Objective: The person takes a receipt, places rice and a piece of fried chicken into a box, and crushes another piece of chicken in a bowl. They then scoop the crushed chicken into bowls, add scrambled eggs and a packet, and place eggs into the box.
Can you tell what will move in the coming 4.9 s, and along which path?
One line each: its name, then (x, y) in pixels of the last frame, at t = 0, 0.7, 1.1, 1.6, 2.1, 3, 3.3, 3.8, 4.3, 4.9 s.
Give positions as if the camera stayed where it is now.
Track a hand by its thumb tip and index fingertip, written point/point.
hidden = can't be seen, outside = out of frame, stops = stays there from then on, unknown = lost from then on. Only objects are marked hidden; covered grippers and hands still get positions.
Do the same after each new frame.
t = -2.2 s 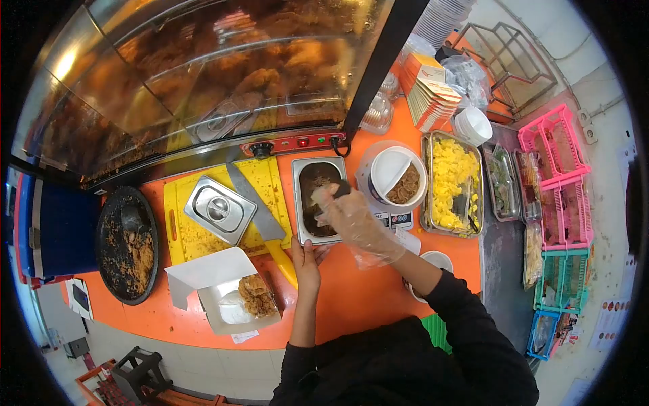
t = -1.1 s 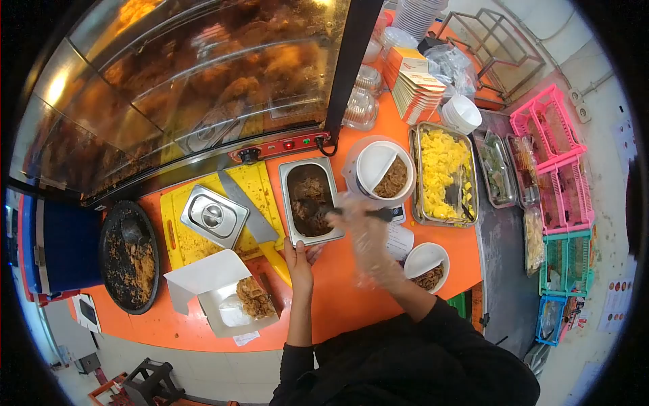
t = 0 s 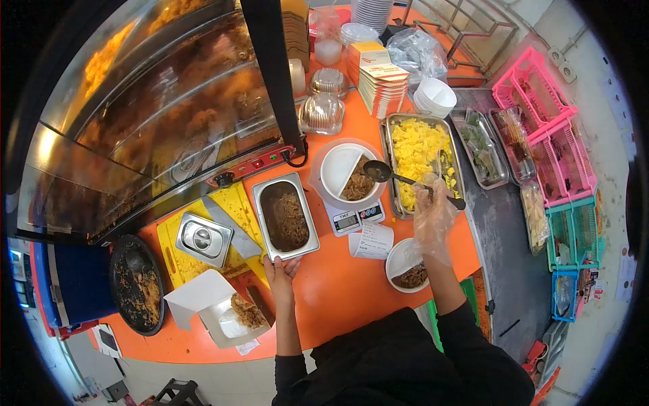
black ladle: (406, 181) (290, 247) stops
white divided bowl of beef: (349, 174) (349, 174) (350, 173) (425, 195) (455, 236) stops
paper receipt: (371, 242) (371, 242) (368, 244) (350, 314) (374, 292) (403, 296) stops
black egg scoop: (442, 167) (442, 167) (442, 167) (442, 167) (442, 167) (442, 167) (442, 167) (442, 167) (435, 181) (431, 164)
left hand: (275, 256)/(272, 247) (316, 269)/(313, 260) (368, 260)/(360, 253) (343, 319)/(332, 301) (375, 297)/(364, 279) (396, 312)/(371, 291) (374, 287)/(373, 262) (351, 303)/(351, 270) (432, 193)/(423, 176) (424, 169)/(412, 151)
right hand: (441, 182)/(430, 179) (379, 218)/(375, 215) (364, 193)/(365, 199) (449, 204)/(446, 215) (471, 258)/(464, 261) (437, 285)/(429, 277) (457, 279)/(460, 265) (480, 233)/(477, 224) (449, 189)/(444, 168) (444, 172)/(436, 150)

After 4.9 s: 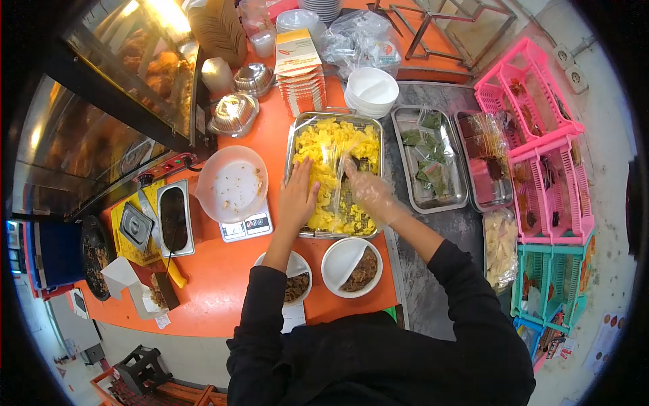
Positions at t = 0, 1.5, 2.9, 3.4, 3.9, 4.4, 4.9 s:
black egg scoop: (344, 175) (362, 224) (360, 243) (347, 263) (335, 259) (354, 199) (354, 199)
left hand: (319, 183)/(309, 160) (313, 182)/(300, 161) (246, 291)/(241, 275) (225, 327)/(220, 316) (226, 330)/(224, 320) (243, 323)/(240, 311) (281, 332)/(276, 308)
right hand: (359, 186)/(348, 159) (368, 233)/(359, 216) (355, 266)/(351, 238) (346, 288)/(344, 261) (339, 277)/(329, 254) (382, 242)/(380, 226) (377, 326)/(377, 322)

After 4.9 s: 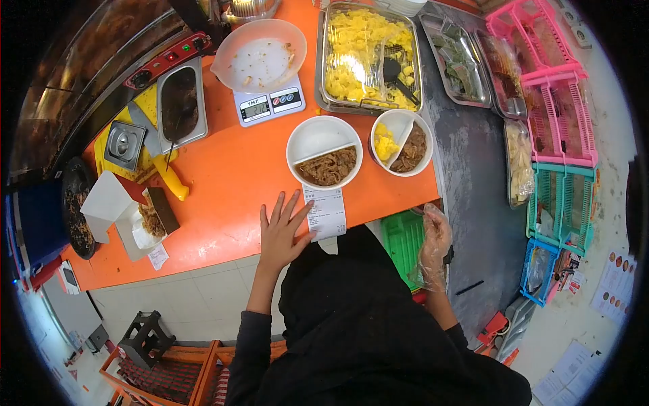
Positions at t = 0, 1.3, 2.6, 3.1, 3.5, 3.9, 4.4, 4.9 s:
clear packet of green herbs: hidden (412, 140) (321, 140) (330, 134) (322, 138) stops
left hand: (315, 237)/(310, 204) (361, 175)/(355, 145) (292, 174)/(295, 156) (321, 166)/(323, 141) (316, 222)/(294, 168) (321, 229)/(298, 172) (306, 215)/(284, 187) (362, 178)/(359, 165)
right hand: (429, 217)/(428, 212) (442, 122)/(425, 103) (337, 132)/(334, 126) (430, 169)/(427, 158) (421, 165)/(414, 158) (426, 175)/(419, 166) (493, 108)/(491, 99) (493, 74)/(491, 68)

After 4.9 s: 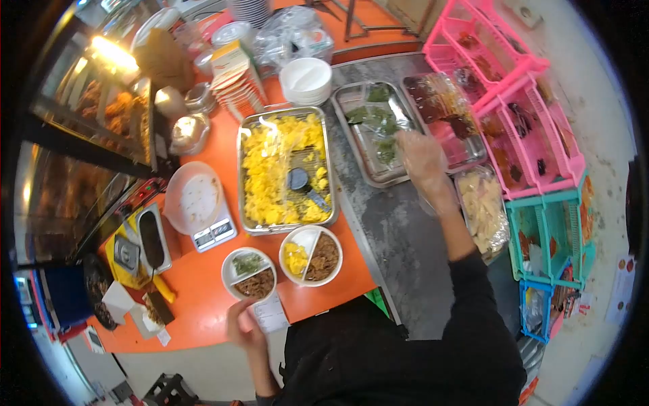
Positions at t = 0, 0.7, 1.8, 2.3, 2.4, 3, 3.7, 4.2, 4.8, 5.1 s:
clear packet of green herbs: (386, 127) (319, 308) hidden hidden hidden hidden hidden (302, 243) stops
small plastic tub of fried garlic: hidden hidden (558, 334) (566, 335) (567, 335) (504, 356) (488, 331) (433, 315) (343, 316) (336, 320)
pink square lid: hidden hidden (562, 335) (562, 330) (563, 329) (502, 350) (487, 323) (438, 310) (447, 279) (447, 279)
small black spoon: hidden hidden hidden hidden hidden hidden hidden hidden (342, 317) (347, 304)
left hand: (250, 309)/(247, 300) (304, 301)/(295, 291) unknown
right hand: (397, 151)/(395, 143) (325, 320)/(314, 300) unknown

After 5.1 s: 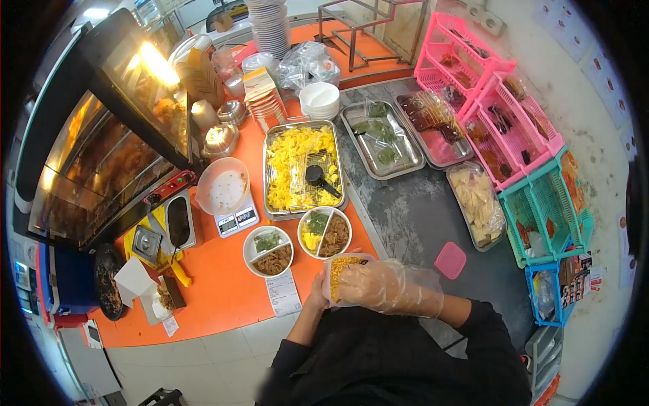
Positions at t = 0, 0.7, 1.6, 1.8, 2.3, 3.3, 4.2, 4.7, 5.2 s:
small plastic tub of fried garlic: (348, 278) (337, 272) (346, 280) (343, 274) (289, 249) (257, 273) (260, 278) (271, 278) (308, 263)
small black spoon: (357, 266) (344, 256) (354, 282) (358, 273) (353, 223) (353, 213) (349, 236) (345, 237) (315, 270)
left hand: (319, 268)/(355, 251) (306, 260)/(348, 254) (313, 272)/(343, 261) (309, 268)/(336, 256) (254, 256)/(274, 235) (228, 285)/(245, 260) (232, 290)/(251, 264) (241, 289)/(259, 263) (274, 268)/(296, 245)
right hand: (353, 294)/(347, 285) (352, 263)/(351, 253) (358, 281)/(355, 277) (362, 265)/(358, 270) (367, 213)/(362, 219) (366, 205)/(362, 211) (354, 227)/(351, 230) (354, 235)/(348, 228) (336, 279)/(335, 272)

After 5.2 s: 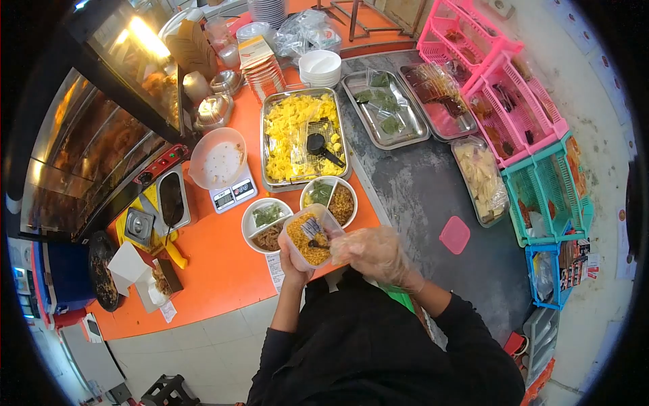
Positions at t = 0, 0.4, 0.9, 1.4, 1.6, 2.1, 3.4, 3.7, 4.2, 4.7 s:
small plastic tub of fried garlic: (313, 236) (322, 229) (251, 240) (255, 244) (265, 246) (356, 243) (465, 276) (498, 282) (586, 254) hidden
pink square lid: (454, 234) (454, 234) (454, 234) (454, 234) (454, 234) (454, 234) (473, 276) (491, 281) (586, 251) hidden
small black spoon: (323, 245) (345, 225) (354, 212) (357, 184) (360, 202) (398, 242) hidden hidden hidden hidden
left hand: (277, 244)/(300, 218) (286, 237)/(305, 214) (225, 257)/(237, 228) (227, 262)/(241, 231) (235, 263)/(250, 232) (321, 234)/(350, 219) (454, 258)/(455, 263) (484, 260)/(478, 261) (411, 268)/(409, 254) (269, 277)/(257, 275)
right hand: (348, 253)/(348, 246) (359, 213)/(351, 217) (366, 204)/(361, 205) (371, 182)/(369, 178) (366, 209)/(362, 202) (422, 233)/(418, 217) (464, 294)/(490, 260) (488, 289)/(506, 271) (573, 233)/(581, 225) (512, 225)/(515, 215)

